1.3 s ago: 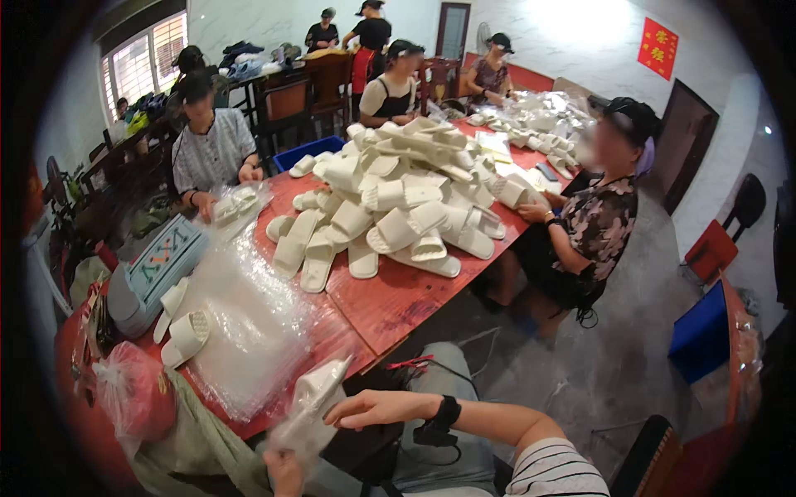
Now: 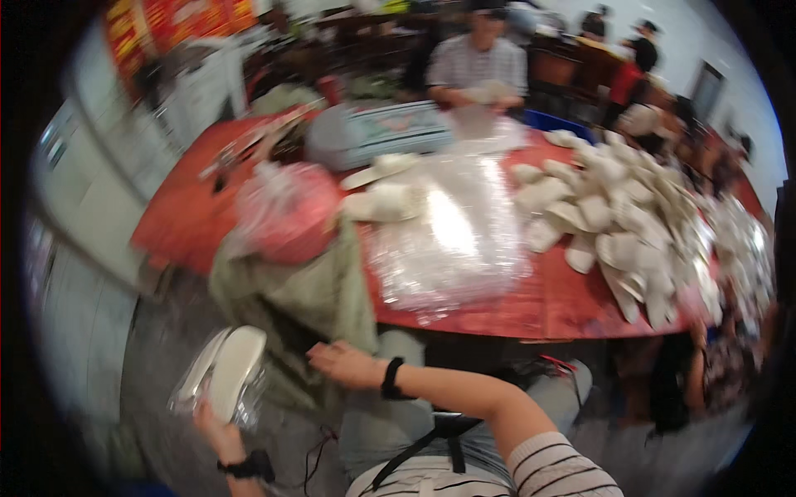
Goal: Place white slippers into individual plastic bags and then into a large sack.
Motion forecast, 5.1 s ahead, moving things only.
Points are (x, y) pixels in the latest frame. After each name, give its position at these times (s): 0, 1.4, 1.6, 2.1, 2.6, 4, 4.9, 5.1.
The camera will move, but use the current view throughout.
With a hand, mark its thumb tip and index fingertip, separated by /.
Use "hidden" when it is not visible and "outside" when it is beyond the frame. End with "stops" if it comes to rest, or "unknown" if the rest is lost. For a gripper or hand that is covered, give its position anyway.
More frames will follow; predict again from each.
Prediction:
bagged pair of white slippers: (225, 373) (242, 365) (275, 386) hidden hidden hidden hidden hidden
large green woven sack: (296, 317) (277, 333) (288, 331) (287, 312) stops
pair of white slippers: (628, 242) (628, 242) (628, 242) (628, 242) (628, 242) (593, 273) (542, 296) (538, 299)
left hand: (206, 403)/(202, 390) (258, 381)/(226, 372) (251, 377)/(220, 374) (317, 345)/(310, 340) (418, 327)/(428, 299) (442, 313)/(440, 278) (419, 307)/(428, 281) (414, 294)/(424, 280)
right hand: (333, 376)/(310, 361) (351, 406)/(344, 406) (358, 403)/(349, 403) (404, 372)/(375, 361) (509, 338)/(497, 314) (590, 264)/(592, 264) (533, 311)/(530, 304) (530, 310)/(529, 304)

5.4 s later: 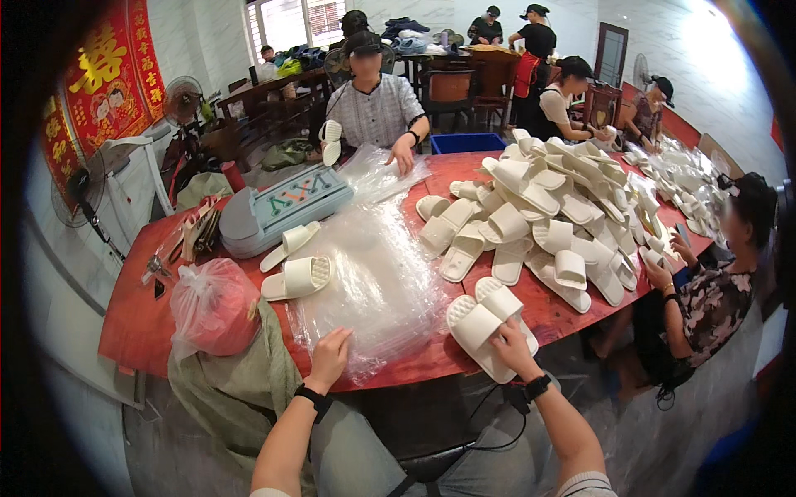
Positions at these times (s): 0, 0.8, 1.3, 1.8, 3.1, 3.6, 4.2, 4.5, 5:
pair of white slippers: (490, 327) (440, 372) (443, 342) (474, 339) (392, 303) (396, 319) (396, 319) (396, 319) (382, 343)
clear plastic bag: (363, 288) (364, 301) (405, 308) (472, 319) (392, 313) (394, 317) (390, 323) (391, 327) (382, 350)
left hand: (347, 341)/(351, 332) (389, 360)/(393, 346) (419, 380)/(434, 366) (429, 387)/(433, 366) (387, 407)/(361, 387) (357, 405)/(384, 382) (353, 380)/(357, 379) (351, 379)/(344, 359) (386, 396)/(369, 358)
right hand: (492, 340)/(492, 331) (440, 394)/(441, 385) (434, 365)/(435, 350) (465, 346)/(471, 343) (399, 339)/(395, 319) (477, 365)/(450, 352) (460, 356)/(460, 349) (448, 350)/(451, 346) (416, 371)/(399, 360)

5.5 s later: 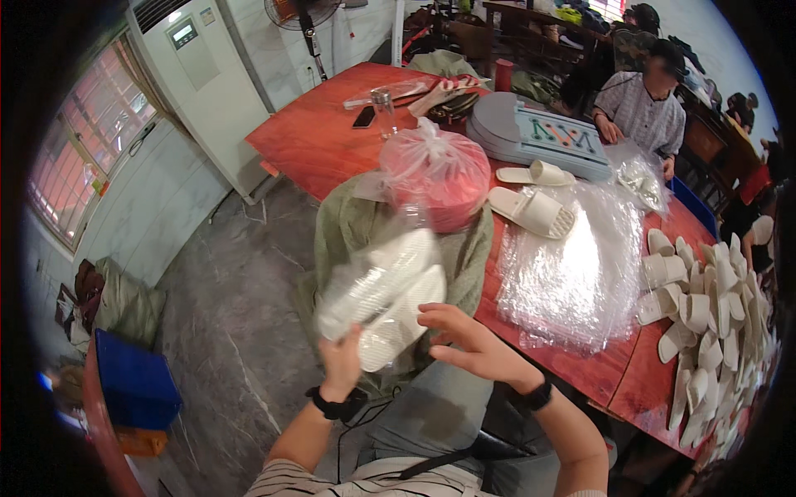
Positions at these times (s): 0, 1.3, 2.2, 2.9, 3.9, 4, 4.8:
large green woven sack: (392, 267) (396, 291) (383, 263) (403, 243) stops
pair of white slippers: (386, 296) (352, 311) hidden hidden hidden hidden hidden
clear plastic bag: (383, 288) (352, 312) hidden hidden hidden hidden hidden
pair of white slippers: (706, 358) (706, 358) (706, 358) (706, 358) (686, 360) (676, 358) (686, 366)
left hand: (357, 327)/(357, 309) (339, 326)/(321, 309) (415, 311)/(414, 305) (536, 331)/(554, 294) (524, 333)/(539, 297) stops
right hand: (433, 356)/(420, 323) (423, 394)/(424, 394) (444, 360)/(432, 347) (615, 363)/(620, 342) (677, 354)/(695, 345) (665, 356)/(683, 343) (671, 358)/(686, 349)

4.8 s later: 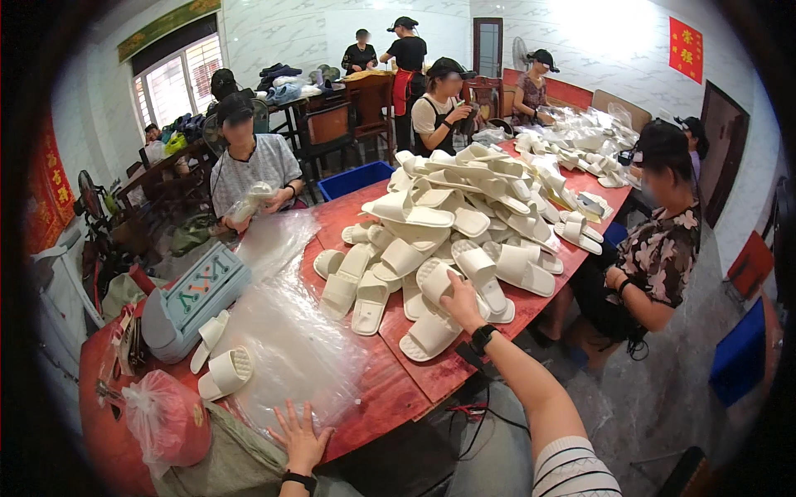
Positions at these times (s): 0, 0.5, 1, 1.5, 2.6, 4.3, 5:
pair of white slippers: (460, 285) (454, 287) (466, 272) (392, 326) (365, 371) (389, 417) (354, 413)
clear plastic bag: (295, 360) (295, 360) (295, 360) (295, 360) (295, 360) (296, 371) (280, 374)
left hand: (333, 434)/(306, 405) (336, 431)/(310, 404) (343, 427)/(317, 402) (341, 415)/(315, 391) (337, 436)/(324, 402) (290, 418)/(292, 409) (337, 443)/(309, 406)
right hand: (440, 301)/(445, 278) (453, 291)/(457, 268) (475, 268)/(474, 267) (393, 305)/(397, 296) (387, 374)/(384, 370) (419, 435)/(403, 423) (372, 423)/(363, 416)

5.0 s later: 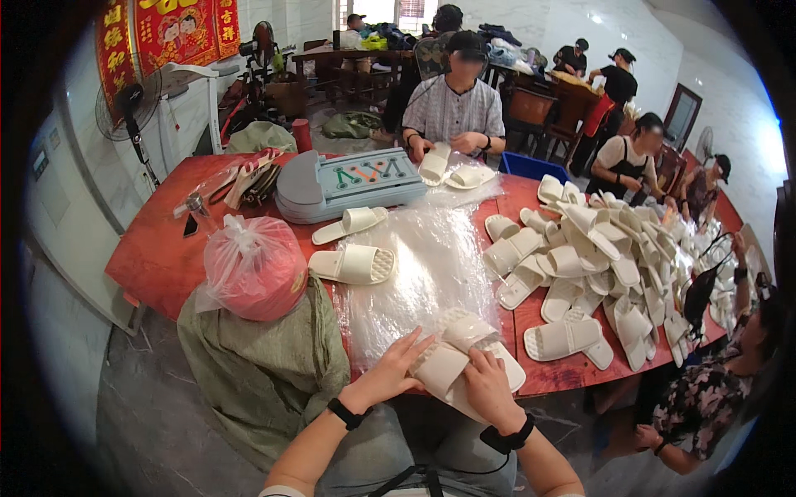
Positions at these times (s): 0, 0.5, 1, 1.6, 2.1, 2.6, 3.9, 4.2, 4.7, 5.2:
pair of white slippers: (464, 363) (476, 372) (467, 364) (442, 325) (431, 302) (427, 304) (415, 330) (413, 329) (400, 361) (258, 400)
clear plastic bag: (417, 292) (417, 301) (421, 296) (443, 308) (438, 307) (436, 320) (421, 328) (414, 326) (402, 363) (257, 407)
left hand: (428, 380)/(434, 335) (390, 346)/(389, 331) (410, 344)/(420, 324) (449, 390)/(469, 366) (450, 410)/(461, 390) (403, 366)/(399, 367) (369, 373)/(377, 370) (357, 360)/(358, 350) (370, 383)/(375, 366) (237, 427)/(230, 409)
right hand: (469, 379)/(466, 369) (487, 378)/(484, 369) (473, 372)/(472, 365) (444, 349)/(448, 338) (429, 316)/(431, 307) (474, 409)/(461, 390) (475, 369)/(471, 361) (471, 367)/(468, 364) (420, 426)/(403, 427) (326, 437)/(298, 425)

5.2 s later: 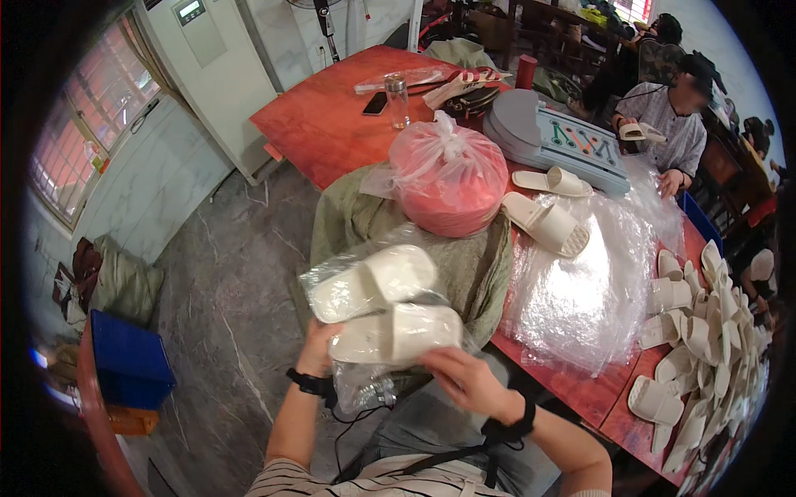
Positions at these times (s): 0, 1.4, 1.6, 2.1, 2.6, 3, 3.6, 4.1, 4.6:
large green woven sack: (404, 267) (391, 299) (382, 298) (404, 293) (419, 269) stops
pair of white slippers: (386, 311) (339, 318) (338, 315) (361, 331) hidden hidden hidden hidden hidden
clear plastic bag: (379, 317) (339, 320) (340, 321) (362, 334) hidden hidden hidden hidden hidden
left hand: (342, 325)/(343, 303) (330, 310)/(332, 308) (306, 311)/(298, 313) (338, 299)/(328, 299) (463, 328)/(470, 298) (479, 343)/(495, 316) (532, 347)/(557, 315) stops
right hand: (439, 382)/(423, 359) (407, 418)/(388, 422) (400, 413)/(381, 414) (422, 409)/(402, 407) (517, 421)/(499, 385) outside (610, 422)/(611, 392) (645, 404)/(650, 389) (704, 333)/(712, 320)

